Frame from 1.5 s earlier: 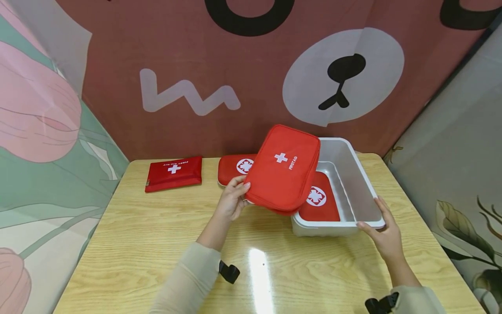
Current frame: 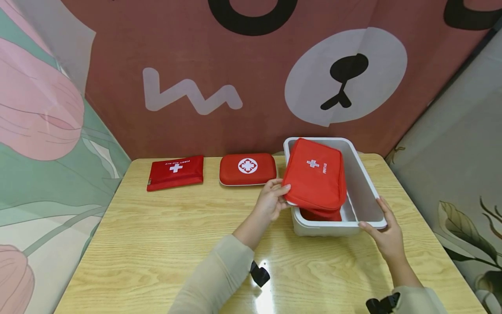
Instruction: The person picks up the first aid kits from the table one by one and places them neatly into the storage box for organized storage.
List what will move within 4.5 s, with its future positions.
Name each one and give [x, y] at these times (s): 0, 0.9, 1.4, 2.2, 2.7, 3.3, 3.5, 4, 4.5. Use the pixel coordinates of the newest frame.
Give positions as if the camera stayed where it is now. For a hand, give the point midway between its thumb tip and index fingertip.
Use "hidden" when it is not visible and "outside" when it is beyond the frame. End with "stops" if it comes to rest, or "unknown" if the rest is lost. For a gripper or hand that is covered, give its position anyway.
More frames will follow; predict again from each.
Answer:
large red zippered first aid bag: [316, 174] [320, 178] [321, 181] [323, 183] [325, 184] [323, 187] stops
left hand: [290, 183] [299, 181] [301, 181] [309, 184] [311, 188] [308, 184] [306, 182] [286, 183] [264, 184]

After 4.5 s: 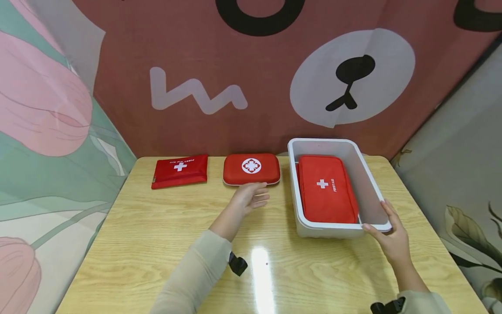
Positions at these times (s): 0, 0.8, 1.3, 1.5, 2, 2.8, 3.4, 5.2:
left hand: [267, 184] [222, 191] [203, 193] [199, 193] [194, 188] [190, 182] [194, 178] [193, 185]

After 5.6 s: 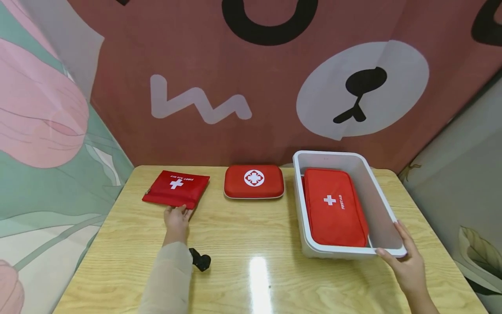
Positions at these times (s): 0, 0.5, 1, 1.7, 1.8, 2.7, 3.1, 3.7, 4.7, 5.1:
flat dark red first aid pouch: [177, 188] [177, 193] [183, 187] [201, 176] [205, 176] [236, 171] [245, 172] [258, 174] [286, 183] [297, 188]
left hand: [179, 207] [175, 210] [180, 203] [195, 195] [199, 194] [226, 191] [233, 191] [243, 190] [269, 199] [278, 203]

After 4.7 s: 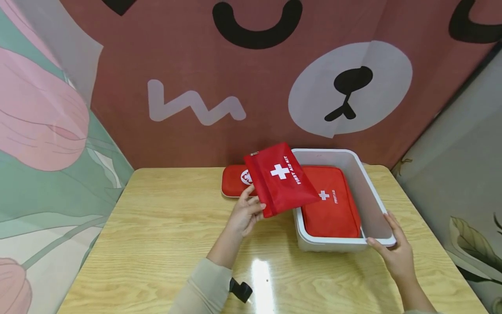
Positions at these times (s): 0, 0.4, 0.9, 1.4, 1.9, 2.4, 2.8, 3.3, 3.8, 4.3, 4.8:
flat dark red first aid pouch: [280, 179] [290, 183] [303, 188] [312, 189] [322, 193] [326, 195] [333, 196] [336, 199] [335, 201] [335, 203] [334, 205]
left hand: [263, 195] [272, 199] [284, 202] [293, 201] [303, 203] [310, 201] [317, 201] [324, 202] [324, 205] [323, 207] [318, 205]

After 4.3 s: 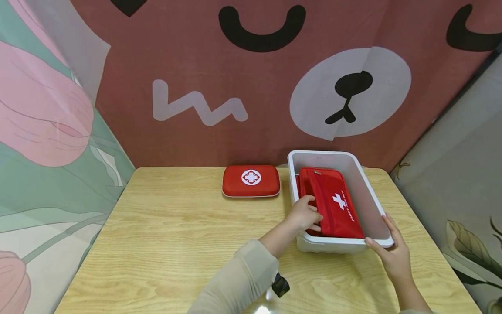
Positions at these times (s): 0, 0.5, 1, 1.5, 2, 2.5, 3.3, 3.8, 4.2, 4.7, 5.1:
left hand: [323, 208] [317, 205] [301, 200] [284, 203] [268, 207] [254, 203] [244, 196] [240, 189] stops

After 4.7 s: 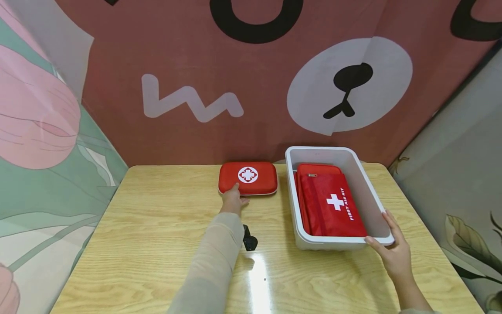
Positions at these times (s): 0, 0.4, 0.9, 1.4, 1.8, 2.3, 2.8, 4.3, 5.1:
red hard-shell first aid case with round emblem: [248, 178] [248, 178] [247, 179] [247, 179] [245, 182] [243, 183] [245, 177] [266, 171] [283, 173]
left hand: [236, 186] [239, 188] [239, 190] [239, 191] [233, 191] [228, 188] [230, 183] [243, 176] [257, 172]

